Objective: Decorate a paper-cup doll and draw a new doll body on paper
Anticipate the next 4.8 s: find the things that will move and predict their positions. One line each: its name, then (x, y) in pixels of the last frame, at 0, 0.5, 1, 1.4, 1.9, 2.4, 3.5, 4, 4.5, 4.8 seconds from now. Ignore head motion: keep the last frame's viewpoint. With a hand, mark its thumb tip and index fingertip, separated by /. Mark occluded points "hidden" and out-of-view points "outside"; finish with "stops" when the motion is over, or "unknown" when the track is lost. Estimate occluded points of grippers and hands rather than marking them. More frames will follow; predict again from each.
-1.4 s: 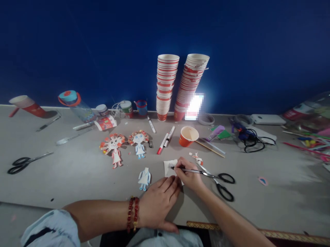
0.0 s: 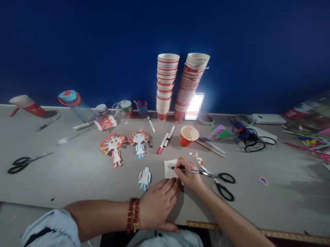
black pen with clear barrel: (187, 170) (187, 171) (188, 172) (189, 172) (188, 173) (187, 174) (196, 167) (194, 168) stops
right hand: (177, 168)/(178, 171) (178, 169)/(179, 172) (178, 170)/(180, 174) (178, 172)/(180, 176) (178, 174)/(180, 177) (178, 175)/(180, 178) (183, 165)/(185, 168) stops

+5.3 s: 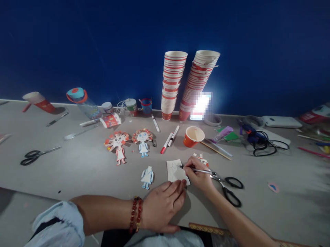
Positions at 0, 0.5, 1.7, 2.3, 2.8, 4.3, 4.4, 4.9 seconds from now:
right hand: (186, 167)/(188, 170) (188, 166)/(190, 171) (187, 167)/(188, 171) (187, 167)/(189, 171) (187, 167)/(188, 171) (189, 170)/(191, 175) (189, 170)/(191, 175) (190, 171)/(193, 177)

